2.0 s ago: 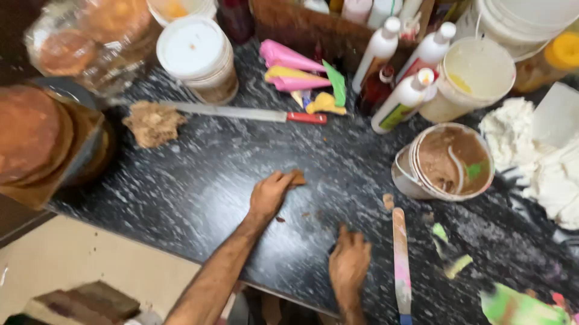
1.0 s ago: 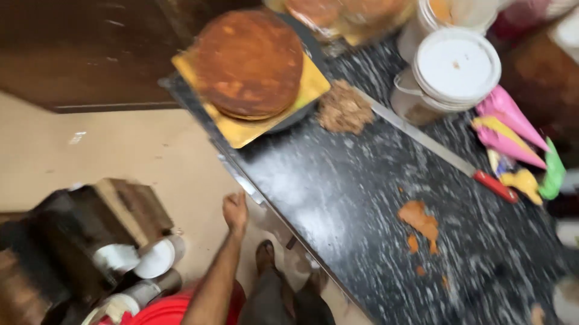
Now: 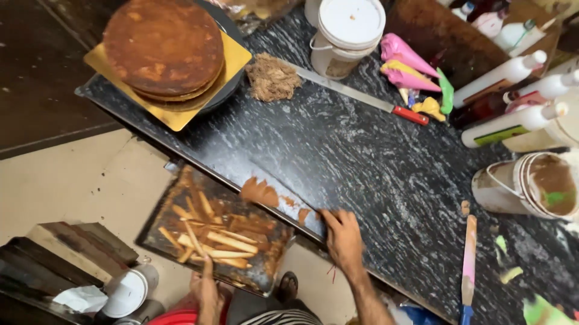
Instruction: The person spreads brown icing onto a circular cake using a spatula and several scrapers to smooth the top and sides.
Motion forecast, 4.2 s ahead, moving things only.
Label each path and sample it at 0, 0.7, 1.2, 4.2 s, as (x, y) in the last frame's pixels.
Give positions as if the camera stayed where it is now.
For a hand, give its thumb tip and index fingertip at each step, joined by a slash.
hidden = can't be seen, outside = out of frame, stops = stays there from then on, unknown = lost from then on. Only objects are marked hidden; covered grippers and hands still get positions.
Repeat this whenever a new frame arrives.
long wooden-handled knife: (291, 190) (250, 212) (351, 211) (427, 114)
dark baking tray of cake trimmings: (217, 230) (211, 225) (185, 196) hidden
brown cake scraps: (261, 192) (233, 211) hidden hidden
left hand: (206, 257)/(208, 254) (195, 252)/(200, 251) (181, 207)/(186, 212) (229, 161)/(238, 144)
right hand: (336, 220)/(329, 210) (287, 251)/(274, 227) (384, 253)/(368, 233) (445, 295)/(458, 287)

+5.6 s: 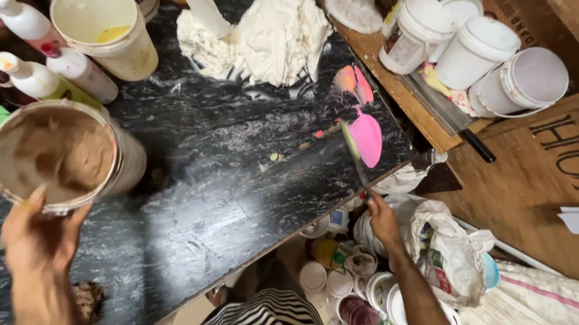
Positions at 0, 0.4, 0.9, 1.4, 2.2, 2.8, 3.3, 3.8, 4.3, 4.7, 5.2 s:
blue-handled icing spatula: (361, 170) (319, 174) (319, 184) (310, 226) (234, 212) (207, 262) (283, 208) (246, 206) (236, 224) (245, 220) (278, 195)
white bucket of brown icing: (68, 156) (3, 281) (65, 251) (143, 210) (137, 201) (156, 201) (125, 167) (163, 174) (185, 167) (159, 161) (139, 164)
left hand: (37, 196)/(43, 171) outside (47, 311)/(28, 301) (113, 246)/(101, 232) (132, 275)/(103, 248) (151, 299)/(120, 277) (122, 216)/(94, 206) (158, 216)/(133, 199) (177, 260)/(148, 236) (156, 220)/(126, 204) (131, 209)/(103, 200)
right hand: (366, 204)/(364, 196) (319, 202)/(319, 194) (317, 228)/(314, 216) (323, 246)/(319, 250) (252, 233)/(231, 219) (227, 271)/(216, 248) (299, 244)/(295, 221) (292, 227)/(264, 206) (254, 237)/(243, 214) (274, 252)/(265, 225) (307, 236)/(297, 217)

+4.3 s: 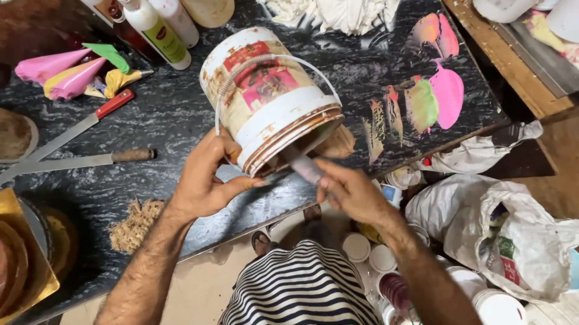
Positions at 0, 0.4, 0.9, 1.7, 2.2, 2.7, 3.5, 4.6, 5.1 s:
blue-handled icing spatula: (306, 167) (315, 164) (349, 144) (290, 184) (362, 166) (278, 112) (284, 105) (313, 106) (288, 191)
white bucket of brown icing: (270, 99) (242, 92) (214, 96) (245, 108) (198, 96) (246, 101) (242, 106) (238, 90) (218, 83)
left hand: (261, 186)/(237, 160) (240, 149)/(215, 131) (214, 139)/(191, 128) (245, 186)/(221, 169) (195, 139)/(177, 136) (225, 152)/(208, 136) (224, 155)/(208, 140) (227, 156)/(204, 141) (212, 159)/(185, 142)
right hand: (324, 182)/(313, 159) (344, 198)/(335, 172) (375, 189)/(367, 168) (303, 198)/(292, 173) (372, 196)/(368, 176) (321, 154)/(297, 125) (305, 158)/(278, 124) (335, 156)/(317, 126) (310, 217)/(296, 191)

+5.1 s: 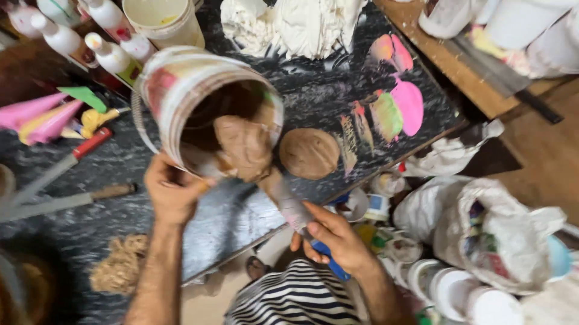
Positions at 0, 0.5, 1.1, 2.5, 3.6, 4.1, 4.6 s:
blue-handled icing spatula: (288, 204) (356, 171) (267, 214) (352, 193) (349, 156) (340, 180) (360, 179)
white bucket of brown icing: (213, 110) (202, 143) (216, 132) (212, 65) stops
left hand: (214, 180)/(188, 167) (206, 181)/(188, 177) (227, 195)/(207, 186) (203, 205)/(176, 194) unknown
right hand: (311, 226)/(295, 203) (387, 206)/(370, 181) (274, 221)/(263, 198) (372, 203)/(366, 189) (361, 184)/(355, 178) (354, 209)/(338, 188) (374, 200)/(363, 184)

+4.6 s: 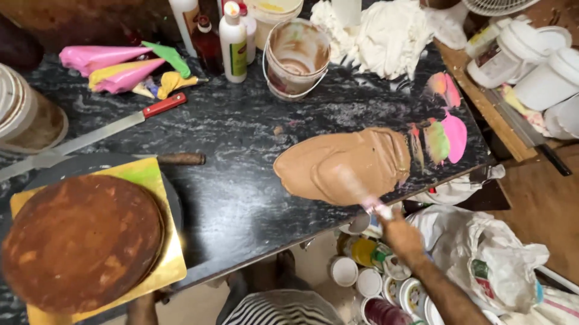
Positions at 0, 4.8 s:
blue-handled icing spatula: (369, 201) (342, 212)
right hand: (379, 223)/(370, 207) (363, 238)/(354, 228)

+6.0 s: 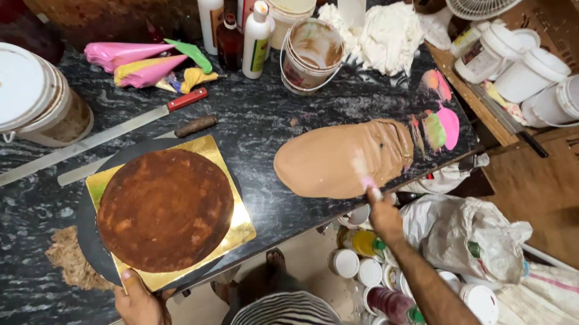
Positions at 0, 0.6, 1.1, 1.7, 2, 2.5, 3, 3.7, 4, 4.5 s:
blue-handled icing spatula: (367, 181) (380, 181) (323, 204) (358, 187) (358, 191) (339, 199) (344, 185) (375, 180) (318, 225) (241, 162)
round cake on gold board and turntable: (166, 210) (159, 210) (157, 213) (171, 213) (162, 207) (164, 207) (173, 203) (164, 191) (160, 194) (159, 201)
left hand: (125, 270)/(127, 256) (123, 271)/(121, 252) (108, 309)/(122, 278) (157, 280)/(159, 255) (149, 272)/(148, 256) (151, 271)/(156, 263) (147, 269)/(147, 254) (141, 252)/(144, 241) (99, 262)/(117, 251) (134, 281)/(148, 247)
right hand: (359, 194)/(357, 194) (382, 206)/(381, 201) (340, 224)/(337, 222) (358, 208)/(355, 209) (369, 218)/(362, 198) (343, 224)/(349, 205) (343, 226)/(346, 193) (387, 199)/(388, 181) (333, 241)/(333, 218) (283, 204)/(269, 180)

